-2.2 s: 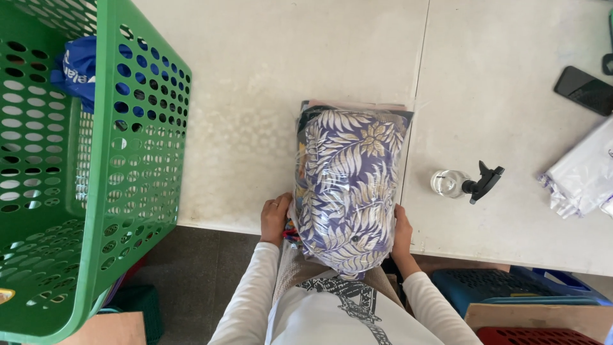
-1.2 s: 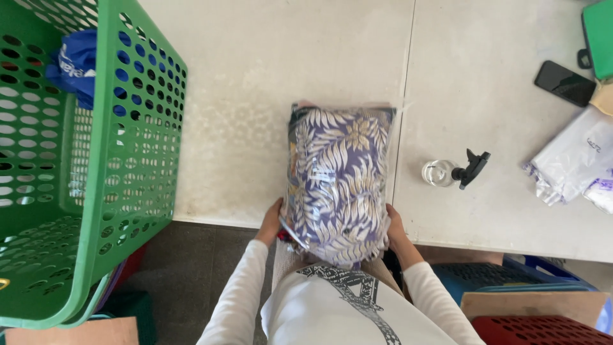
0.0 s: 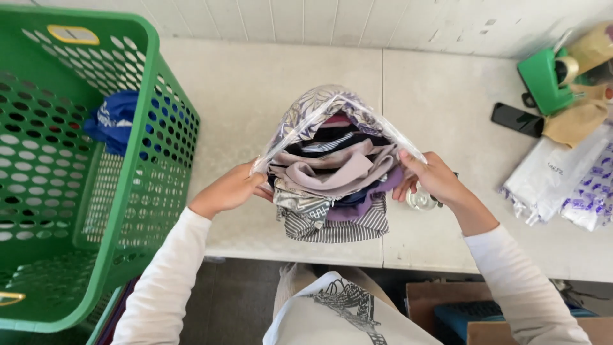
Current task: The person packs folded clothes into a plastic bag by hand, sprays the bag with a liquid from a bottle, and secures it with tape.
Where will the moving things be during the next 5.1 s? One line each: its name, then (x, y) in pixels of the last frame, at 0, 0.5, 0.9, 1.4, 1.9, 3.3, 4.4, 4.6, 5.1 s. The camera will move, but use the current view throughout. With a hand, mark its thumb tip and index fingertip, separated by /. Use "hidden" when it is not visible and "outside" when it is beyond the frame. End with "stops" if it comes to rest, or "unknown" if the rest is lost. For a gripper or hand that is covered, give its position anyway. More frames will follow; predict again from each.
clear plastic bag of folded clothes: (332, 168) (334, 144) (340, 125) (342, 134) (347, 125) (347, 146) (350, 130) stops
clear spray bottle with black trigger: (423, 198) (423, 198) (423, 198) (423, 198) (423, 198) (569, 53) (474, 116) (436, 161) (437, 165)
left hand: (273, 176)/(284, 162) (229, 120)/(253, 100) (216, 97)/(233, 71) (299, 169)/(284, 134) (208, 84)/(232, 55) (255, 151)/(288, 128) (222, 157)/(227, 115) (326, 152)/(302, 96) (370, 163)/(360, 142)
right hand: (399, 151)/(396, 183) (444, 88)/(433, 124) (488, 61)/(475, 92) (407, 141)/(381, 108) (535, 90)/(514, 68) (547, 59)/(509, 36) (468, 105)/(464, 89) (436, 149)/(438, 150) (507, 139)/(489, 150)

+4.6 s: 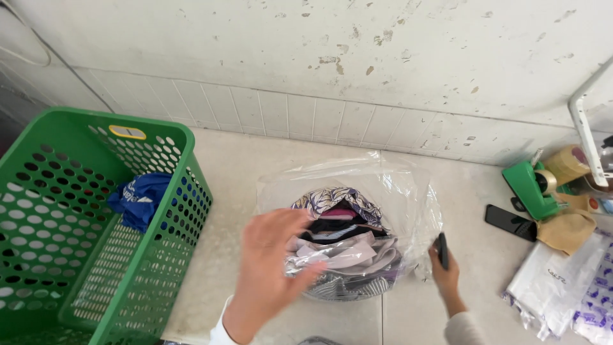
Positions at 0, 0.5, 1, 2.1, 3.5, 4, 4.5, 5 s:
clear spray bottle with black trigger: (431, 261) (430, 274) stops
left hand: (319, 264)/(303, 213) (362, 268)/(353, 247) (363, 249)/(352, 246) (331, 229)/(323, 230) (255, 236)/(263, 234) (254, 227)/(271, 237) (250, 229)/(261, 239) (245, 223)/(251, 225)
right hand: (431, 247)/(434, 248) (495, 247)/(481, 255) (340, 176)/(339, 184) (453, 224)/(437, 188) (423, 228)/(411, 223) (413, 212)/(396, 211) (405, 215)/(401, 229) (418, 209)/(412, 219)

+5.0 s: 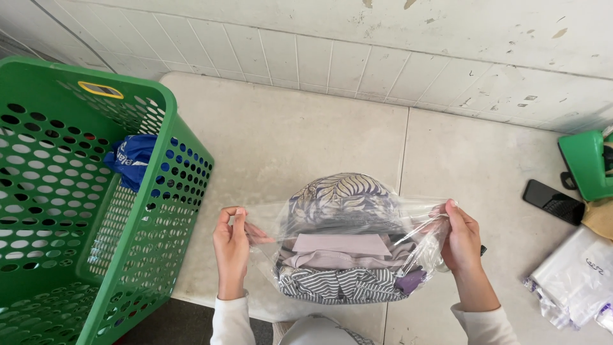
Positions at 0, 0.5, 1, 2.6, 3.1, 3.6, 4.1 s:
clear plastic bag of folded clothes: (346, 239) (346, 236) (347, 237) hidden hidden (347, 225) (337, 249)
green tape dispenser: (589, 164) (589, 164) (589, 164) (589, 164) (596, 164) (496, 213) (483, 263)
left hand: (240, 212)/(246, 214) (235, 209)/(241, 212) (278, 180)/(276, 166) unknown
right hand: (447, 202)/(438, 212) (443, 192)/(436, 201) (441, 194)/(436, 202) (597, 199)/outside (593, 182)/outside (491, 243)/(513, 240) (504, 290)/(498, 296)

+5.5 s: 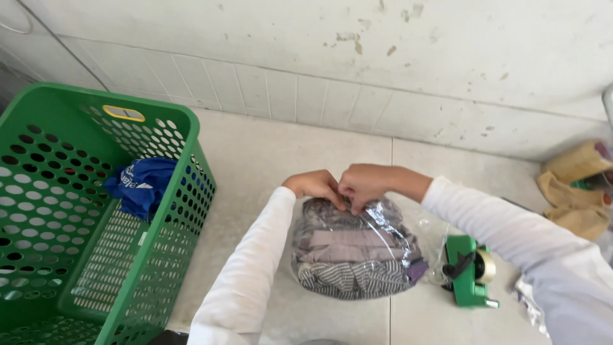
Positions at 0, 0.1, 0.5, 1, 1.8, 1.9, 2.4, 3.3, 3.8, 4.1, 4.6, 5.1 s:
left hand: (348, 210)/(344, 203) (347, 210)/(344, 202) (345, 205)/(345, 199) (343, 205)/(344, 199) (283, 208)/(290, 199) (274, 224)/(280, 210) (254, 214)/(254, 203) (257, 220)/(260, 223) (259, 215)/(259, 233) (257, 212)/(256, 231) stops
right hand: (356, 216)/(361, 195) (356, 215)/(361, 194) (356, 211)/(361, 188) (354, 207)/(361, 180) (522, 211)/(507, 208) (536, 266)/(531, 259) (491, 288)/(486, 292) (485, 299)/(502, 313) (317, 217)/(321, 202) (315, 215)/(322, 187) (302, 198)/(300, 203) (321, 176)/(319, 179)

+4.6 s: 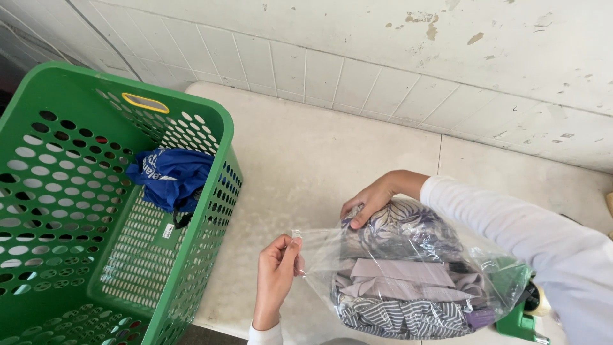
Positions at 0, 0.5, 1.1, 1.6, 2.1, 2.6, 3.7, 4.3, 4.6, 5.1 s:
clear plastic bag of folded clothes: (407, 271) (409, 276) (392, 265) (381, 259) (371, 265) (372, 269) (382, 268) (382, 269) (381, 265) (377, 254)
left hand: (298, 239)/(295, 260) (299, 242)/(296, 264) outside/(563, 306) (516, 302)/(502, 260) (506, 302)/(493, 261) (507, 301)/(492, 262) (523, 307)/(504, 259) (523, 301)/(501, 254) (518, 298)/(497, 252) (563, 341)/(580, 314)
right hand: (352, 227)/(343, 223) (369, 194)/(364, 193) (521, 232)/(512, 212) (557, 285)/(562, 281) (536, 319)/(527, 323) (524, 341)/outside (454, 235)/(456, 215) (442, 220)/(404, 183) (436, 213)/(406, 194) (485, 215)/(480, 209)

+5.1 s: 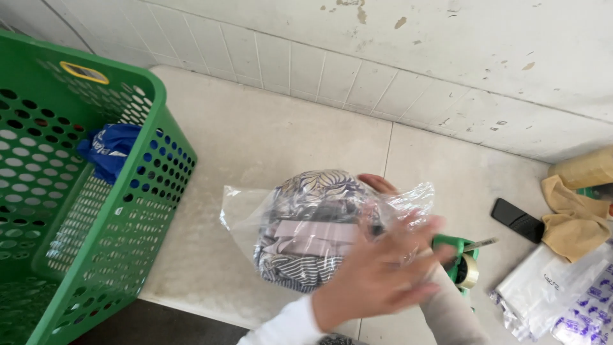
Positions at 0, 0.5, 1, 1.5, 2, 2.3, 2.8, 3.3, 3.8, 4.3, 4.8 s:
clear plastic bag of folded clothes: (318, 230) (318, 252) (311, 248) (309, 243) (321, 235) (315, 246) (299, 255) (305, 254) (298, 248) (302, 247) (311, 251)
left hand: (424, 278)/(430, 249) (244, 208)/(241, 210) (230, 200)/(228, 198) (267, 222)/(265, 225) (243, 229)/(251, 241) (248, 285)/(258, 290) (215, 317)/(245, 307) (270, 288)/(269, 285) (245, 292)/(247, 287) (255, 275)/(257, 273) (262, 274)/(261, 271)
right hand: (408, 189)/(407, 186) (278, 193)/(277, 180) (268, 191)/(269, 184) (265, 200)/(275, 210) (264, 285)/(279, 244) (301, 314)/(286, 277) (257, 301)/(246, 285) (291, 287)/(291, 287) (253, 292)/(265, 282) (257, 296)/(277, 280) (315, 303)/(327, 296)

